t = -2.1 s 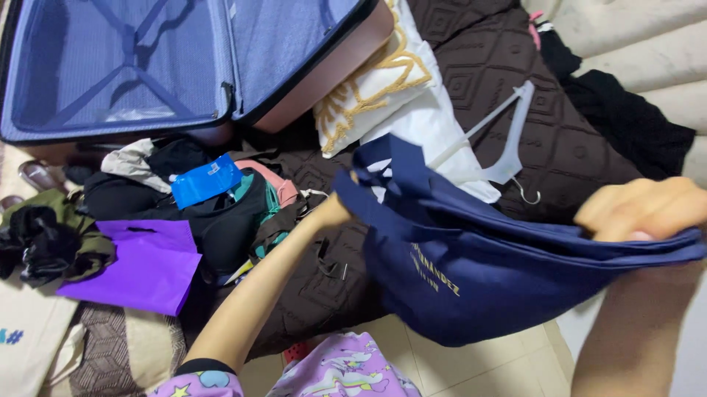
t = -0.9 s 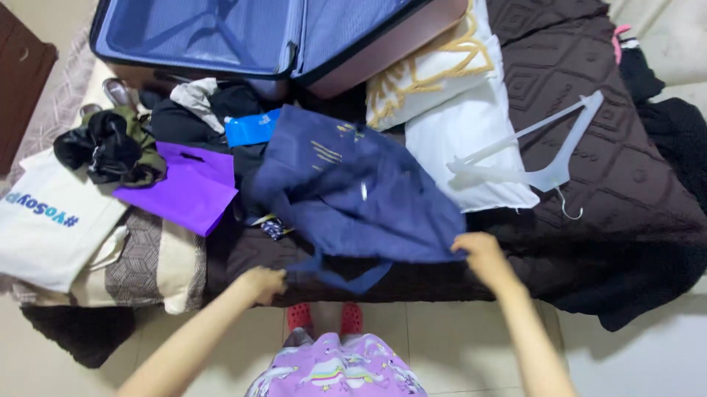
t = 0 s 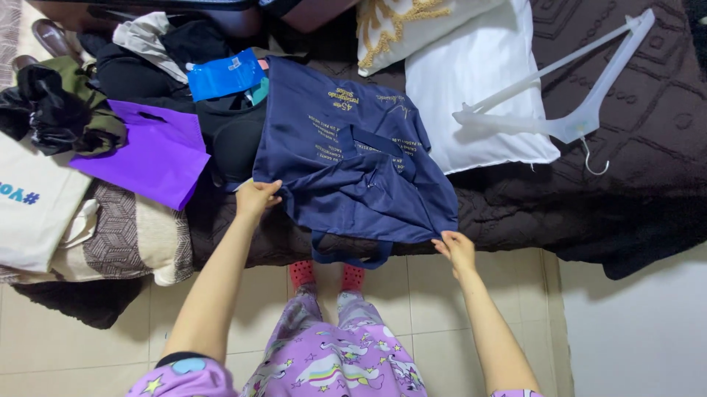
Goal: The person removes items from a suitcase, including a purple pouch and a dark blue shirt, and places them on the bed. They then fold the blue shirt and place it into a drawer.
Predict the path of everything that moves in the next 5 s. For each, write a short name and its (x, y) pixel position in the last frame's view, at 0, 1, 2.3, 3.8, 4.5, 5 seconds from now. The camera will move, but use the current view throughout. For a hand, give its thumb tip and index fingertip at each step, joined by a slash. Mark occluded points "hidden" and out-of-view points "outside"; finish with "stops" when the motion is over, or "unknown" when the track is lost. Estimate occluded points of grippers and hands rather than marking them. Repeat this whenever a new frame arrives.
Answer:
navy tote bag with gold lettering: (351, 160) (332, 154) (326, 184) (371, 156) (380, 61) (358, 146)
left hand: (275, 183)/(275, 189) (302, 226)/(308, 204) (352, 236)/(347, 235) (158, 159)/(155, 147) (97, 55)/outside (23, 129)/(1, 91)
right hand: (446, 234)/(441, 232) (348, 240)/(354, 234) (364, 200)/(372, 206) (592, 169)/(601, 166) (672, 33)/(678, 29) (662, 125)/outside

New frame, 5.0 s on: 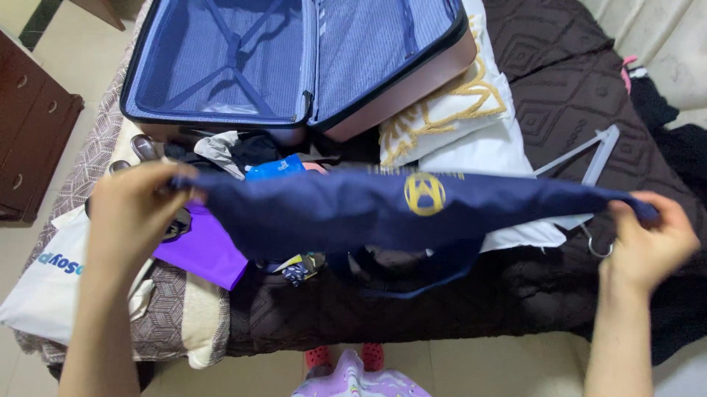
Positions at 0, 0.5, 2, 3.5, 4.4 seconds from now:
navy tote bag with gold lettering: (398, 212) (382, 259) (354, 240) (391, 230) (417, 234)
left hand: (197, 196)/(193, 174) (233, 220)/(221, 228) (293, 156)/(298, 163) (340, 184)/(337, 184) (362, 229)/(349, 219)
right hand: (609, 203)/(636, 199) (493, 161)/(506, 157) (376, 332)/(371, 332) (390, 188)/(404, 163) (423, 193)/(427, 183)

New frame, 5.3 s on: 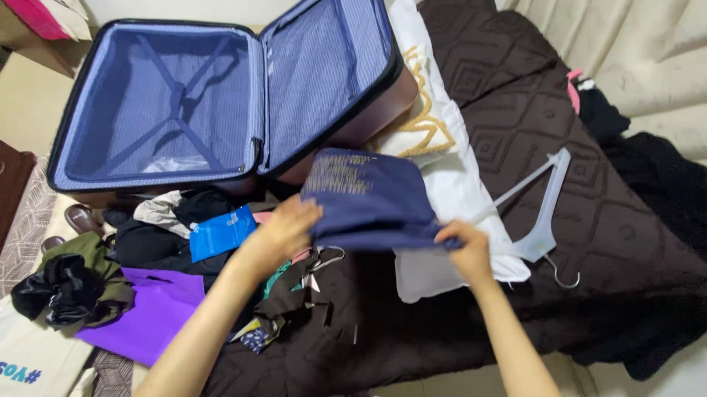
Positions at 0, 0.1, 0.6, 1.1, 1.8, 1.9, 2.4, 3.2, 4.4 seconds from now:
navy tote bag with gold lettering: (370, 201) (361, 239) (347, 267) (343, 271) (342, 275) (345, 277) (346, 275) (358, 287) outside
rolled teal towel: (276, 276) (276, 276) (276, 276) (276, 276) (276, 276) (276, 276) (276, 276) (276, 276) (238, 267)
left hand: (304, 244)/(305, 234) (305, 299)/(310, 288) (310, 290)/(302, 279) (325, 297)/(316, 274) (302, 319)/(315, 297) (304, 316)/(313, 291) (313, 286)/(314, 277) (322, 275)/(331, 252) outside/(51, 390)
right hand: (444, 248)/(440, 239) (420, 296)/(416, 290) (387, 311)/(389, 301) (373, 303)/(379, 297) (345, 314)/(345, 286) (345, 314)/(345, 292) (338, 282)/(347, 271) (344, 269)/(346, 276) (255, 279)/(273, 249)

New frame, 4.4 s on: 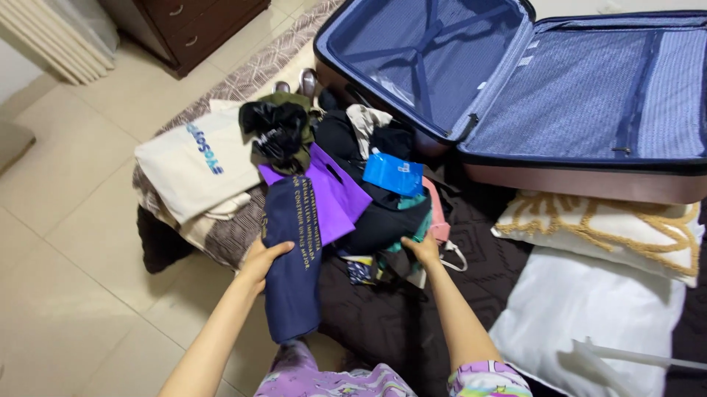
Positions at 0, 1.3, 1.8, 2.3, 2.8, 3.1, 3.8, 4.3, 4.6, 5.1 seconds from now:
navy tote bag with gold lettering: (294, 256) (312, 206) (289, 210) (199, 241) (106, 225) (90, 178) (92, 65) (126, 7) outside outside
rolled teal towel: (418, 226) (531, 216) (558, 188) (354, 173) (289, 156) (297, 137) (297, 137) hidden hidden hidden
left hand: (292, 246)/(290, 232) (311, 197)/(318, 188) (285, 202)/(288, 188) (188, 234)/(190, 222) (91, 216)/(101, 211) (78, 165)/(90, 164) (94, 66)/(119, 78) outside/(143, 0) outside outside
right hand: (404, 240)/(425, 226) (548, 225)/(534, 207) (524, 211)/(520, 172) (365, 182)/(349, 177) (280, 168)/(307, 150) (217, 139)/(230, 107) (55, 51)/(90, 9) outside outside outside

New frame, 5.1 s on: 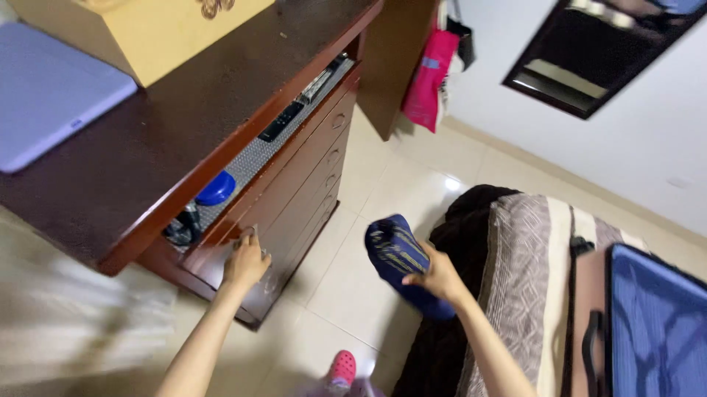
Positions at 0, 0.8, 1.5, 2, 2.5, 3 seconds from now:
navy tote bag with gold lettering: (409, 265) (382, 183) (402, 172) (415, 155) (415, 130) (411, 137)
dark wooden top drawer: (282, 176) (293, 253) (296, 213) (309, 203) (308, 211) (304, 194)
left hand: (271, 254)/(253, 223) (270, 329)/(245, 332) (267, 297)/(243, 289) (318, 293)/(296, 295) (352, 291)/(326, 298) (336, 191)/(297, 175)
right hand: (401, 279)/(408, 241) (376, 187)/(349, 175) (394, 174)/(370, 168) (414, 162)/(390, 164) (420, 147)/(391, 150) (426, 137)/(397, 126)

